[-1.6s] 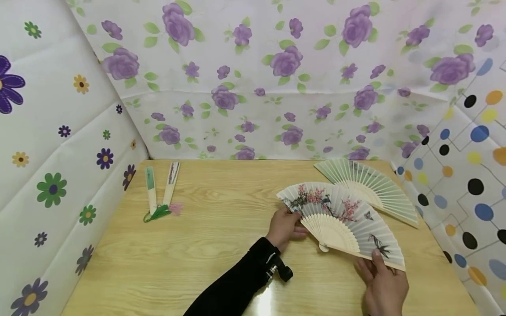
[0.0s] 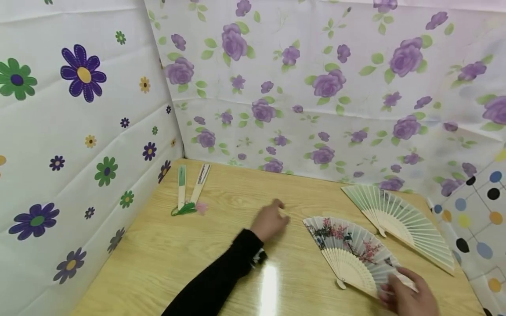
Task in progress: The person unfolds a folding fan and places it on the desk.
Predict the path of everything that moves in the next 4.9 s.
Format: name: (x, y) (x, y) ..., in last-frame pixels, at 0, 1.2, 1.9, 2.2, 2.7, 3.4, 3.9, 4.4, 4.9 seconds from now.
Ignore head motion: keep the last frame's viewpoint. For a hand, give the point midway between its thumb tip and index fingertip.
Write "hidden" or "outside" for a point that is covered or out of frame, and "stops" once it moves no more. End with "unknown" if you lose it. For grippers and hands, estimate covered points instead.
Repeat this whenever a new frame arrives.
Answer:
white red-blossom folding fan with pink tassel: (200, 183) (234, 217) (273, 211) (279, 212) (280, 211) (280, 210) (278, 207) (279, 201) (279, 200)
left hand: (282, 210) (226, 215) (274, 207) (280, 210) (279, 209) (277, 207) (273, 205) (271, 202) (268, 200)
right hand: (382, 264) (266, 215) (274, 199) (277, 200) (282, 199) (284, 200) (279, 200) (284, 203) (280, 202)

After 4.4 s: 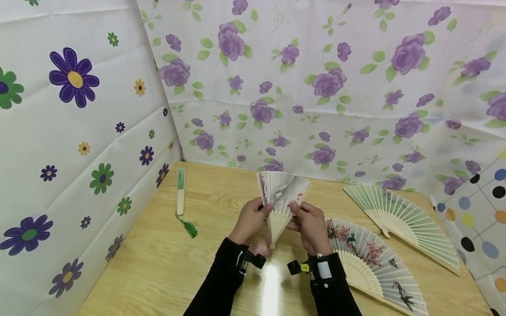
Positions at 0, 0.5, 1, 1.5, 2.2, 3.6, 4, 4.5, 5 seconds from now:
white red-blossom folding fan with pink tassel: (280, 204) (279, 203) (280, 201) (279, 200) (279, 195) (277, 188) (278, 185) stops
left hand: (271, 205) (269, 203) (265, 203) (264, 203) (261, 198) (254, 194) (254, 193) stops
right hand: (285, 206) (281, 205) (285, 203) (286, 202) (288, 200) (291, 197) (294, 198) (296, 199) (298, 200)

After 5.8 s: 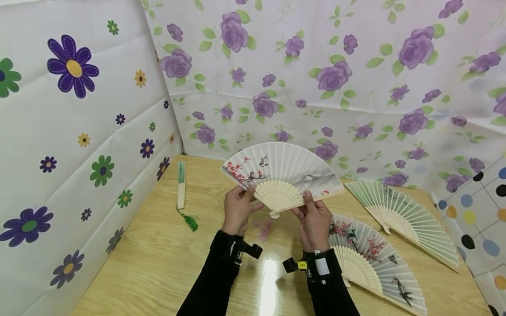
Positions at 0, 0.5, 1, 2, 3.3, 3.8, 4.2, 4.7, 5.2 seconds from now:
white red-blossom folding fan with pink tassel: (281, 176) (283, 174) (285, 172) (285, 170) (291, 168) (281, 166) (291, 167) (287, 178) (277, 217)
left hand: (253, 185) (254, 185) (255, 185) (256, 186) (261, 187) (261, 186) (267, 190) (261, 196) (247, 219)
right hand: (301, 196) (303, 193) (306, 194) (308, 193) (316, 194) (316, 190) (325, 193) (322, 202) (323, 251)

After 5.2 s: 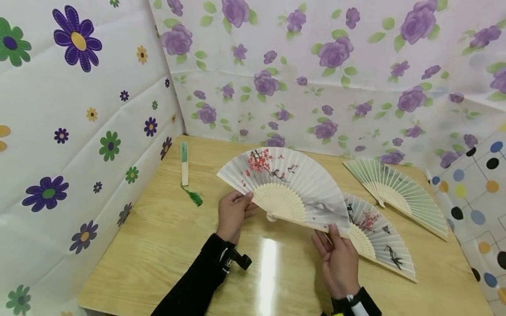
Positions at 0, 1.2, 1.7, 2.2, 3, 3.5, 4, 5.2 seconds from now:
white red-blossom folding fan with pink tassel: (285, 183) (305, 252) (306, 262) (288, 246) stops
green folding fan with green tassel: (185, 163) (185, 163) (185, 163) (183, 166) (226, 173) (284, 183) (281, 184) (278, 184)
left hand: (251, 194) (246, 218) (246, 215) (191, 169) (226, 177) (283, 189) (279, 190) (276, 189)
right hand: (324, 221) (345, 289) unknown

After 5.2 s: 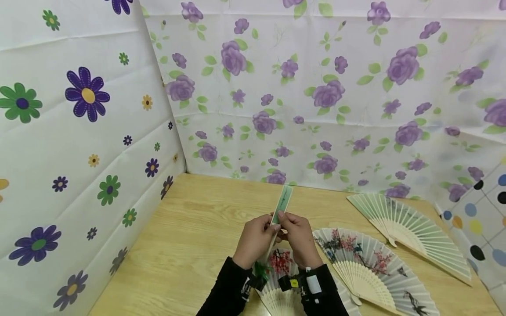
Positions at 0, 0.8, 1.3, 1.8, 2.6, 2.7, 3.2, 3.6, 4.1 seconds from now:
green folding fan with green tassel: (277, 219) (279, 215) (276, 215) (276, 211) (274, 209) (274, 206) stops
left hand: (276, 223) (274, 219) (271, 217) (269, 217) (265, 217) (263, 216) (261, 217) (254, 215) (256, 215)

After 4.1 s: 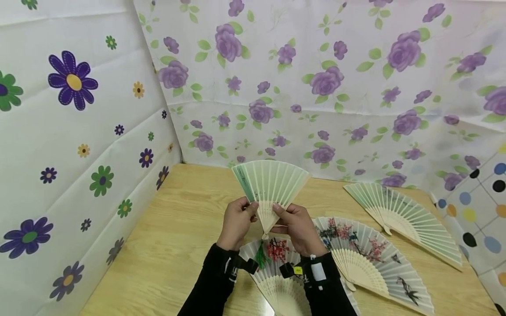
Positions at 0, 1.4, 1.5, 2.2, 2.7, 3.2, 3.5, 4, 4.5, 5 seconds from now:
green folding fan with green tassel: (269, 193) (269, 189) (269, 189) (269, 186) (268, 185) (269, 183) (270, 181) (269, 180) (270, 175) (272, 173)
left hand: (252, 206) (248, 205) (249, 204) (250, 201) (250, 199) (249, 198) (247, 200) (245, 200) (245, 198) (248, 195)
right hand: (268, 206) (274, 202) (275, 202) (276, 200) (278, 200) (280, 198) (284, 199) (279, 198) (284, 196) (288, 195)

